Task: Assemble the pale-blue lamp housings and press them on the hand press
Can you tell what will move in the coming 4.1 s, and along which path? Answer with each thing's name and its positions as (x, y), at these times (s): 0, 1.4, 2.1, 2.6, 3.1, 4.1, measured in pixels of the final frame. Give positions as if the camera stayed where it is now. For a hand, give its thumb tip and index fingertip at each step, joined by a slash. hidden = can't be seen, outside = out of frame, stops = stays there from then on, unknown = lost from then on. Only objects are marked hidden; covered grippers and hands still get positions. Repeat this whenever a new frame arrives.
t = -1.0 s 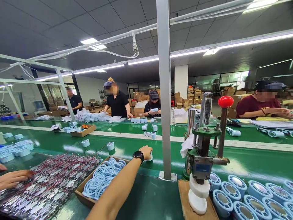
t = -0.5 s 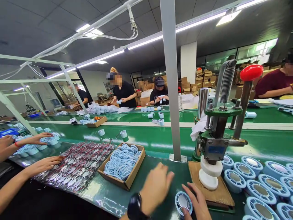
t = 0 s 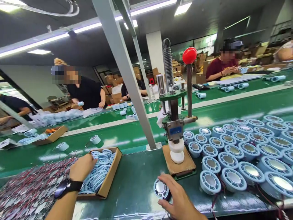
pale-blue lamp housing: (161, 189) (171, 189) (163, 193) (163, 193) (172, 192) (173, 194)
pale-blue ring cover: hidden (151, 184) (150, 187) (151, 187) (153, 192) (172, 188)
left hand: (96, 159)/(92, 165) (174, 197)/(178, 185) (153, 196)/(157, 187) (151, 194)/(152, 181) (155, 200)/(153, 178) (173, 201)/(168, 174)
right hand: (166, 202)/(157, 181) (176, 200)/(174, 175) (173, 181)/(183, 204) (163, 170)/(174, 185) (176, 200)/(170, 178) (177, 198)/(173, 177)

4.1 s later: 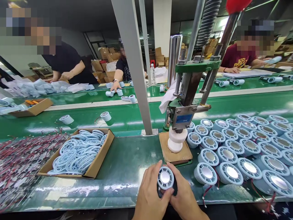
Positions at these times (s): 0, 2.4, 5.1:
pale-blue lamp housing: (166, 182) (175, 143) hidden
press lever with red knob: (238, 4) outside outside
left hand: (164, 188)/(162, 162) (176, 153)/(171, 137) unknown

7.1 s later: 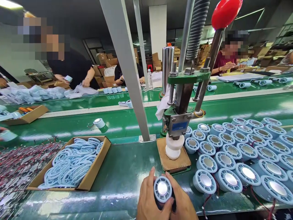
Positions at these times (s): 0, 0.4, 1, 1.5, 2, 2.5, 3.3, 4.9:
pale-blue lamp housing: (163, 193) (162, 192) (160, 184) (172, 150) (174, 158) (170, 152) (168, 147) hidden
pale-blue lamp housing: (99, 123) (99, 123) (99, 123) (99, 123) (99, 123) (99, 123) (112, 125) hidden
pale-blue ring cover: (163, 188) (162, 189) (160, 181) hidden hidden hidden hidden hidden
press lever with red knob: (226, 12) (226, 12) (226, 12) (214, 26) (220, 18) (228, 6) (225, 8) (225, 8)
left hand: (162, 199)/(153, 169) (163, 195)/(147, 175) (163, 189)/(157, 169) (180, 157)/(176, 142) (179, 165)/(167, 141) (158, 153)/(147, 139) (118, 124)/(115, 122) unknown
right hand: (168, 199)/(165, 177) (165, 200)/(162, 178) (214, 155)/(206, 120) outside/(198, 25) unknown

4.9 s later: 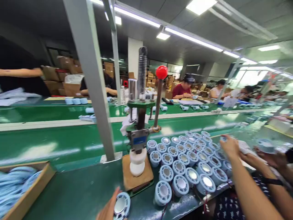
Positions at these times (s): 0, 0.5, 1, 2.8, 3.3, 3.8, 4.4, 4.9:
pale-blue lamp housing: hidden (127, 215) (126, 216) hidden hidden outside outside outside
pale-blue ring cover: hidden hidden hidden hidden outside outside (132, 217) (132, 218)

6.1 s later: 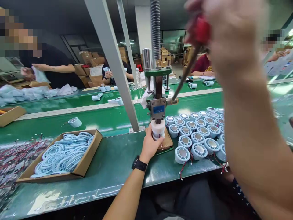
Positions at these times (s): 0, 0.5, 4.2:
press lever with red knob: (189, 32) (202, 33) (183, 40)
left hand: (163, 137)/(156, 123) (162, 140)/(156, 126) (87, 148)/(90, 147)

